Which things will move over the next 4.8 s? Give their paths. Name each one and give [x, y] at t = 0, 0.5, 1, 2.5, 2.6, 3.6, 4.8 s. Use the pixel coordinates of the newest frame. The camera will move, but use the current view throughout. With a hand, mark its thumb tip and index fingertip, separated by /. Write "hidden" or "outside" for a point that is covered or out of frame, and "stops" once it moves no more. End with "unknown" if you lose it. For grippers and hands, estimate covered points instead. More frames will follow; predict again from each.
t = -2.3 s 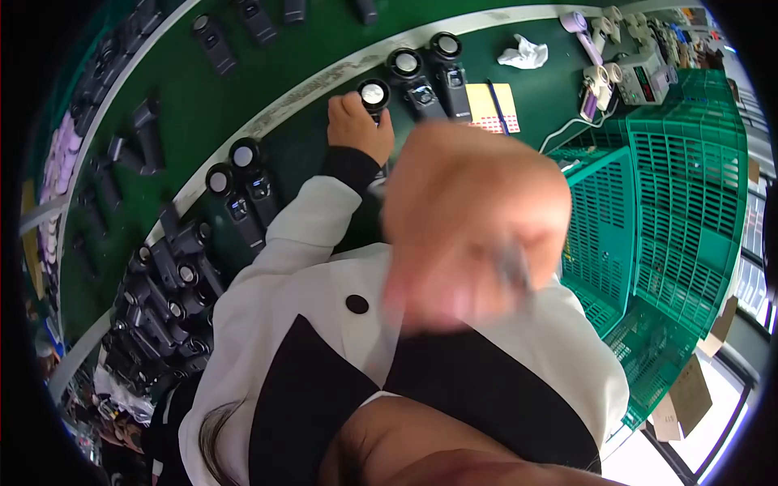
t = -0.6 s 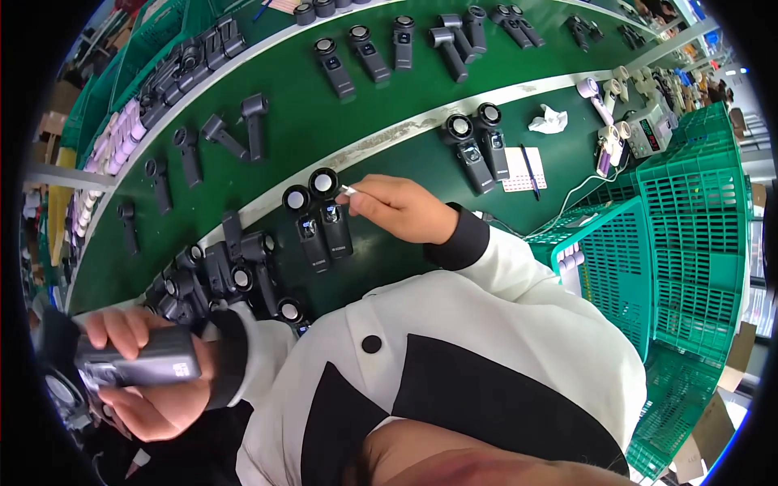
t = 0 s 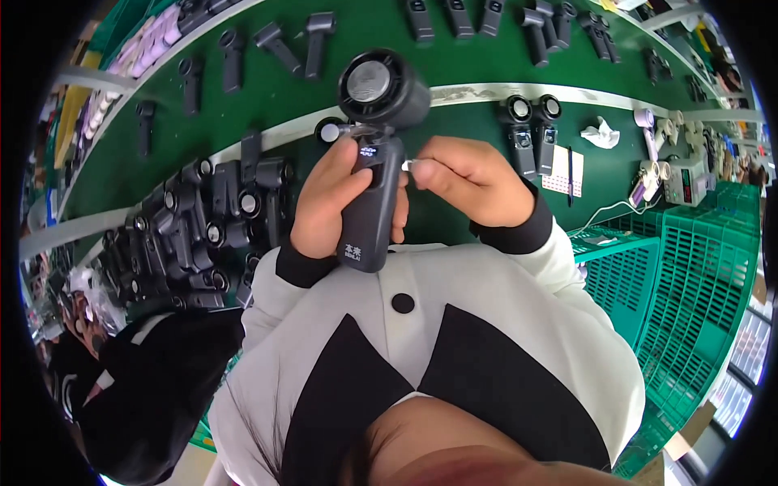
black handheld fan: [374, 164] [380, 159] [395, 164] [400, 52] [399, 41] [445, 28] [516, 30]
black handheld fan: [547, 24] [547, 24] [547, 24] [547, 24] [547, 24] [604, 36] [526, 23]
black handheld fan: [535, 36] [535, 36] [535, 36] [535, 36] [535, 36] [535, 36] [609, 36]
white charging cable: [411, 165] [406, 174] hidden hidden [476, 171] [480, 178] [480, 178]
left hand: [365, 180]/[387, 161] [375, 187]/[367, 130] [386, 196]/[390, 131] [412, 58]/[411, 59] [409, 48]/[405, 50] [447, 38]/[432, 32] [492, 45]/[488, 28]
right hand: [422, 172]/[425, 182] [414, 183]/[424, 197] [427, 189]/[424, 200] [436, 169]/[440, 165] [466, 150]/[469, 147] [594, 50]/[594, 53] [582, 56]/[594, 51]

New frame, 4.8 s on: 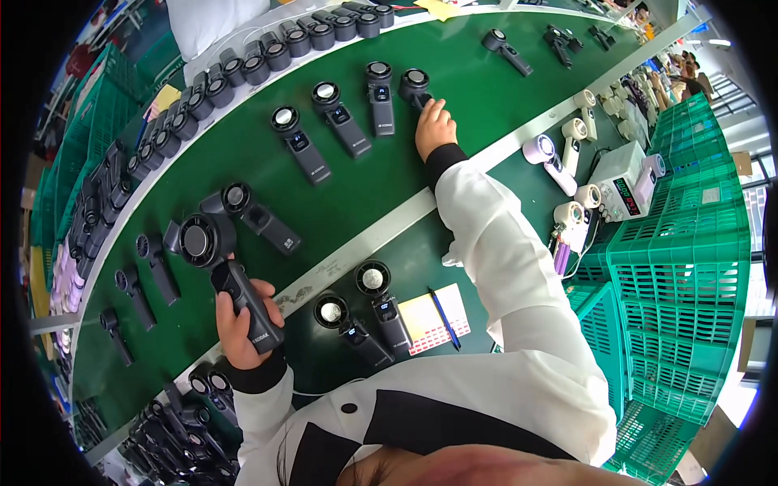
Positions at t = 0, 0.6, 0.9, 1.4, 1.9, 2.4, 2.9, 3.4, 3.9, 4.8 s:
black handheld fan: [231, 279] [238, 301] [233, 335] [233, 424] [242, 426] [237, 432] [241, 423] [267, 417] [280, 417] [280, 430]
black handheld fan with screen film: [381, 98] [394, 96] [399, 148] [269, 428] [297, 465] [279, 444] [280, 441] [314, 431] [311, 415] [305, 451]
black handheld fan: [421, 97] [440, 121] stops
left hand: [237, 305]/[236, 259] [251, 331]/[233, 275] [244, 381]/[205, 329] [251, 473]/[205, 438] [256, 477]/[212, 448] [253, 483]/[213, 452] [254, 469]/[217, 439] [274, 462]/[243, 429] [292, 459]/[258, 428] [302, 468]/[260, 440]
right hand: [427, 117]/[438, 101] [383, 108]/[394, 111] [392, 188]/[386, 156] [296, 458]/[269, 418] [317, 485]/[298, 450] [289, 460]/[284, 438] [291, 455]/[290, 437] [326, 442]/[321, 427] [321, 425]/[316, 412] [320, 461]/[297, 449]

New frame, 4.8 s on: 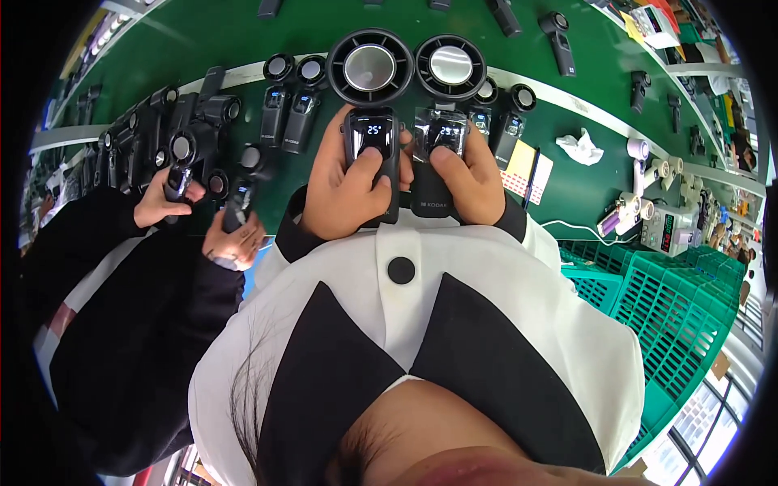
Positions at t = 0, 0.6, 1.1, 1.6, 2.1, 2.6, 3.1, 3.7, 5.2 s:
black handheld fan: [371, 126] [373, 138] [372, 134] [374, 134] [375, 133] [376, 137] [380, 133] [388, 133] [250, 131]
black handheld fan with screen film: [441, 126] [442, 138] [438, 139] [442, 136] [438, 136] [440, 137] [442, 133] [465, 132] [418, 104]
right hand: [435, 156]/[421, 127] [432, 168]/[420, 142] [436, 167]/[425, 141] [439, 165]/[427, 139] [435, 165]/[426, 137] [437, 164]/[426, 138] [439, 162]/[427, 133] [461, 151]/[454, 127] [241, 138]/[265, 137]

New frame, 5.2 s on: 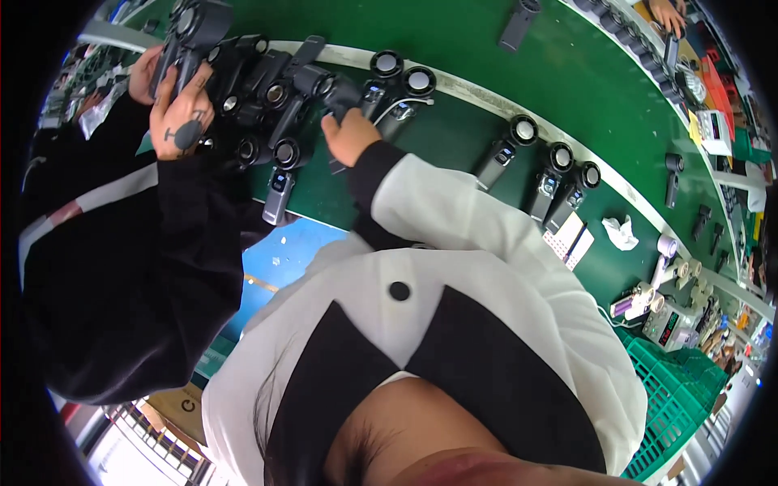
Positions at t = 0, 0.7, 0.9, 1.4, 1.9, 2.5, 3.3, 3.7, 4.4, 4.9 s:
clear plastic film piece: hidden hidden hidden hidden hidden hidden hidden hidden [564, 173] [515, 183]
left hand: [141, 63]/[175, 41] [331, 142]/[326, 130] [341, 55]/[346, 32] unknown
right hand: [327, 118]/[347, 126] [434, 49]/[434, 52] unknown

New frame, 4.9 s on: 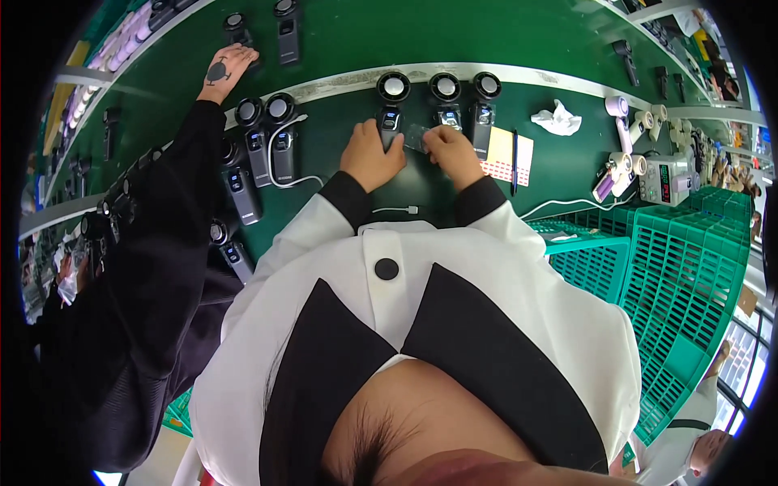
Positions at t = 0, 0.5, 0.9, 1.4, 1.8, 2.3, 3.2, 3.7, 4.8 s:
clear plastic film piece: [416, 137] [394, 124] stops
left hand: [387, 139]/[377, 130] [388, 136]/[384, 134] [386, 130]/[378, 132] [382, 126]/[379, 126] [379, 128]/[381, 122] [382, 132]/[382, 128] [386, 131]/[382, 132] [387, 129]/[380, 131] [378, 122]/[376, 121]
right hand: [429, 131]/[427, 137] [402, 123]/[404, 129] [401, 119]/[410, 125] [410, 117]/[415, 123] [405, 125]/[404, 127] [407, 123]/[404, 130] [405, 127]/[409, 134] [403, 127]/[412, 131] [404, 125]/[407, 124]

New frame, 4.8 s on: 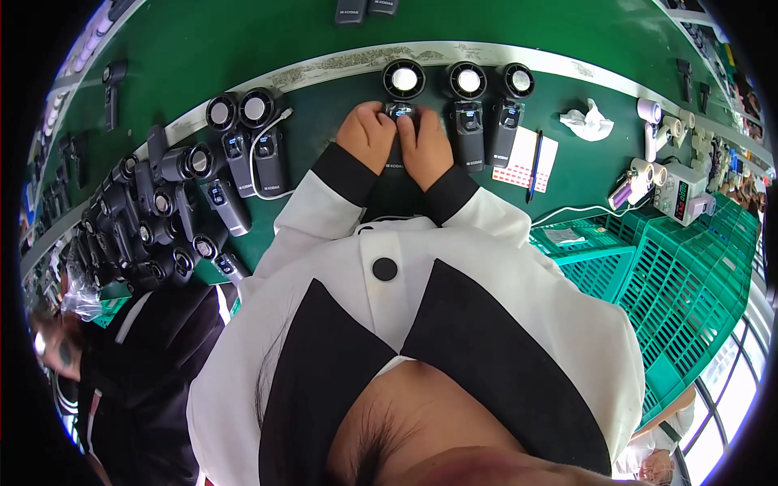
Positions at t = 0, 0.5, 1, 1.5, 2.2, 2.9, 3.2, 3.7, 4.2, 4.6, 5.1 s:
black handheld fan with screen film: [401, 114] [399, 113] [395, 114] [360, 125] [240, 231] [196, 244] [207, 240] [236, 246] [251, 233] [262, 223] [271, 215]
white charging cable: [253, 158] [253, 158] [253, 158] [253, 158] [253, 158] [277, 142] [374, 213] [358, 296] [379, 301] [365, 259] [346, 237]
clear plastic film piece: [400, 113] [397, 115] [395, 117] [359, 115] [236, 226] [197, 247] [210, 245] [240, 252] [255, 240] [265, 233] [273, 224]
left hand: [381, 115]/[378, 110] [385, 102]/[380, 107] [374, 101]/[374, 106] [370, 133]/[364, 114] [263, 247]/[235, 207] [231, 274]/[174, 233] [244, 276]/[178, 219] [270, 284]/[209, 225] [278, 272]/[227, 207] [285, 265]/[243, 196] [291, 259]/[254, 187]
right hand: [412, 118]/[416, 113] [409, 108]/[414, 113] [410, 106]/[408, 114] [380, 120]/[376, 118] [300, 140]/[304, 143] [325, 84]/[316, 96] [437, 93]/[409, 94] [416, 173]/[383, 160] [399, 171]/[360, 166] [401, 140]/[357, 131] [355, 134]/[323, 139]

